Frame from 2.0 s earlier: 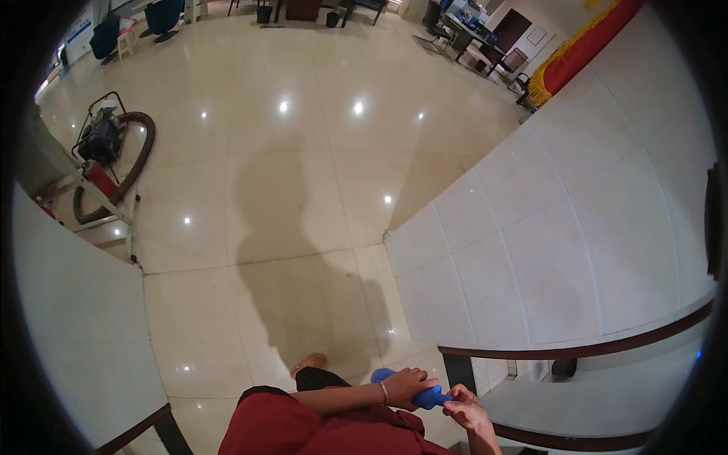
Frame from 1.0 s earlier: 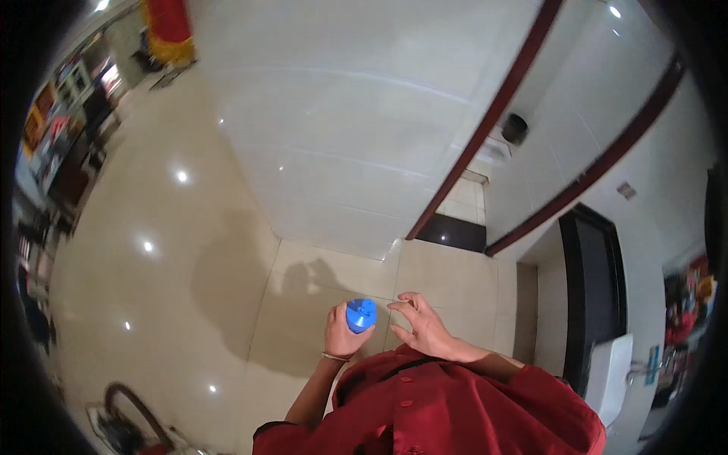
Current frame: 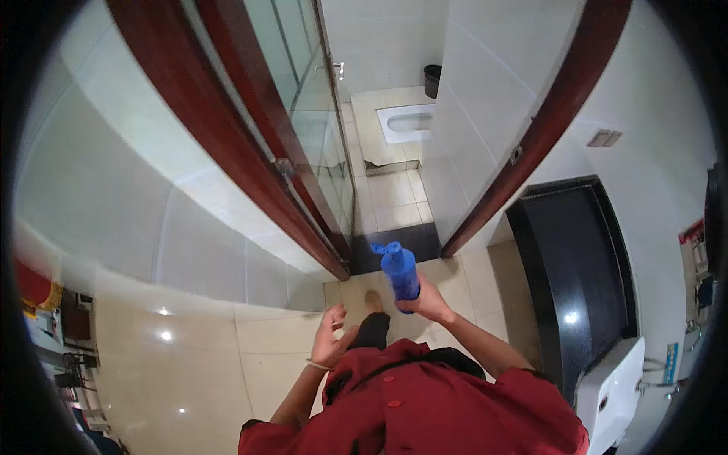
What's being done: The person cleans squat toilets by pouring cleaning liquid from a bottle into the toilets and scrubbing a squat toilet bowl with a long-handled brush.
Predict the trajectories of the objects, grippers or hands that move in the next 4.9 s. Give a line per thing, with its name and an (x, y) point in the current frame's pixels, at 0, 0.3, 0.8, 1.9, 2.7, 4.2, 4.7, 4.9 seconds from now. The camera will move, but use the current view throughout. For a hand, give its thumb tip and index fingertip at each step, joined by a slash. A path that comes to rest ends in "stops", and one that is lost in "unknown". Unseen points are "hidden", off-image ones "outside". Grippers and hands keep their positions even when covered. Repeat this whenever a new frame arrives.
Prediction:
blue cleaner bottle: (402, 276) (420, 186) (417, 114) (424, 78) (433, 75) (448, 175) (518, 366) (507, 427)
left hand: (356, 329)/(341, 306) (340, 255)/(337, 250) (353, 159)/(349, 158) (351, 103)/(346, 108) (360, 101)/(354, 105) (397, 200)/(399, 198) (455, 273)/(456, 270) (496, 338)/(496, 336)
right hand: (397, 304)/(405, 273) (412, 200)/(426, 186) (411, 117)/(423, 118) (424, 78)/(425, 79) (430, 75)/(432, 76) (440, 188)/(460, 178) (503, 367)/(522, 375) (498, 422)/(505, 436)

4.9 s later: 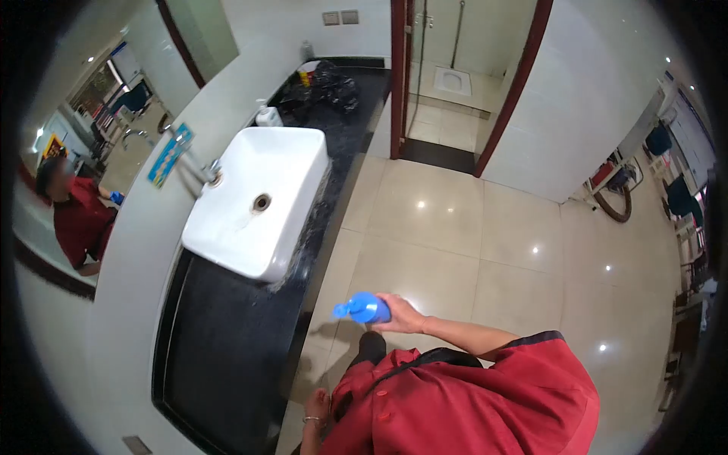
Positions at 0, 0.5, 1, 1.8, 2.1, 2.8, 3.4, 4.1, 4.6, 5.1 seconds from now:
blue cleaner bottle: (369, 308) (486, 163) (488, 81) (472, 51) (472, 48) (472, 51) (476, 52) (479, 52) (474, 51) (450, 41)
left hand: (331, 397)/(330, 395) (401, 180)/(402, 176) (430, 95)/(427, 95) (441, 45)/(439, 45) (451, 43)/(449, 44) (455, 39)/(452, 40) (454, 37)/(450, 39) (456, 39)/(452, 40) (456, 39)/(453, 40) (450, 36)/(444, 34)
right hand: (376, 326)/(375, 295) (477, 179)/(494, 167) (483, 89)/(492, 86) (470, 54)/(477, 56) (469, 50)/(475, 53) (473, 54)/(474, 55) (477, 55)/(478, 56) (481, 54)/(482, 55) (474, 54)/(478, 57) (457, 46)/(448, 44)

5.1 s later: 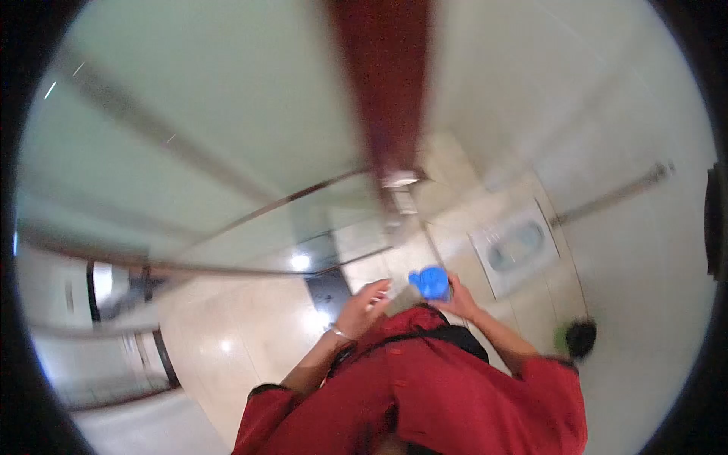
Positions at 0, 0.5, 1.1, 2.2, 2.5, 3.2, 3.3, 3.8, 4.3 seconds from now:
blue cleaner bottle: (433, 284) (240, 345) (175, 361) (120, 265) (120, 265) (120, 265) (120, 265) hidden hidden
white pump soap bottle: hidden (130, 217) (130, 217) (130, 217) (130, 217) (82, 258) (83, 281) (105, 349) (97, 363)
left hand: (387, 303)/(388, 282) (222, 343)/(225, 332) (168, 368)/(167, 360) (124, 341)/(125, 340) (121, 327)/(122, 326) (119, 340)/(120, 338) (116, 346)/(117, 344) (107, 359)/(110, 357) (98, 365)/(98, 366)
right hand: (431, 305)/(442, 273) (274, 352)/(261, 325) (199, 360)/(184, 352) (129, 270)/(124, 257) (119, 219)/(117, 212) (73, 256)/(74, 253) (71, 276)/(72, 274) (89, 349)/(89, 347) (89, 362)/(90, 362)

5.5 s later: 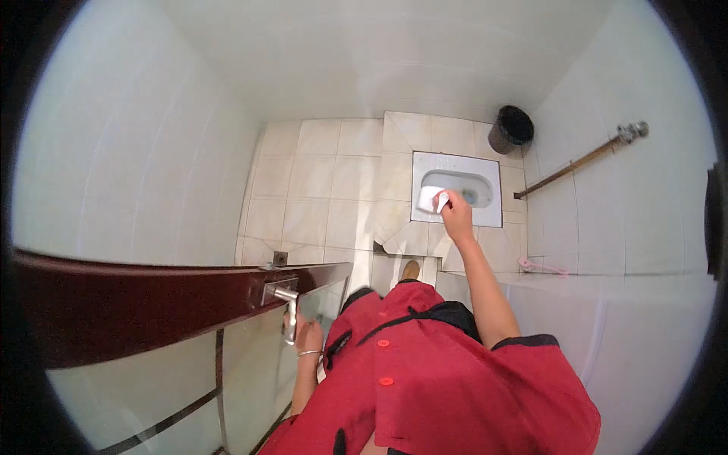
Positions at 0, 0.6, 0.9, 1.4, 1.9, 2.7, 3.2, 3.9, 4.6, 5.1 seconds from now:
white pump soap bottle: (432, 200) (448, 164) (446, 154) (453, 147) (426, 146) (421, 158) (427, 171) (423, 202) (419, 163) (418, 155)
pink long-handled brush: (541, 267) (541, 267) (541, 267) (541, 267) (541, 267) (541, 267) (541, 267) (529, 262) (461, 203) (418, 182)
left hand: (311, 320)/(296, 305) (451, 146)/(462, 132) (453, 134)/(459, 132) (452, 119)/(453, 114) (433, 127)/(425, 121) (429, 140)/(423, 136) (435, 160)/(436, 160) (430, 199)/(433, 195) (425, 164)/(428, 159) (423, 155)/(425, 150)
right hand: (441, 200)/(439, 196) (456, 153)/(451, 150) (451, 141)/(452, 139) (463, 155)/(462, 157) (438, 149)/(429, 148) (431, 164)/(424, 162) (445, 212)/(454, 217) (532, 263)/(534, 267) (462, 197)/(458, 198) (424, 186)/(425, 190)

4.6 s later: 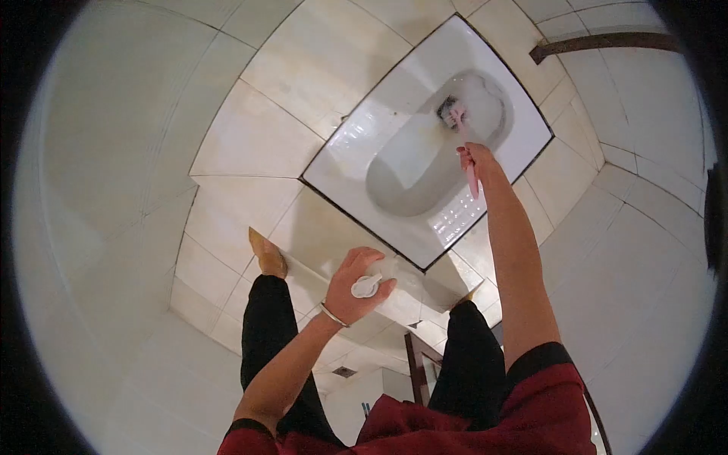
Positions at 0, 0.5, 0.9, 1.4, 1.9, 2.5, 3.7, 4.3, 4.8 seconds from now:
white pump soap bottle: (371, 279) (350, 286) (351, 291) (362, 284) (375, 289) (364, 289) (362, 274) (375, 275) (403, 294)
pink long-handled brush: (465, 148) (383, 232) (443, 153) (380, 231) (430, 184) (367, 226) (410, 105) (535, 177) (459, 285)
left hand: (392, 283)/(382, 259) (369, 291)/(357, 264) (371, 297)/(358, 265) (382, 288)/(372, 257) (391, 296)/(384, 266) (384, 296)/(374, 264) (379, 277)/(366, 246) (392, 279)/(384, 249) (415, 300)/(412, 270)
right hand: (463, 142)/(458, 150) (410, 252)/(417, 247) (431, 192)/(433, 192) (411, 234)/(415, 225) (431, 210)/(437, 210) (397, 248)/(399, 239) (428, 133)/(426, 102) (530, 186)/(524, 198) (470, 298)/(475, 297)

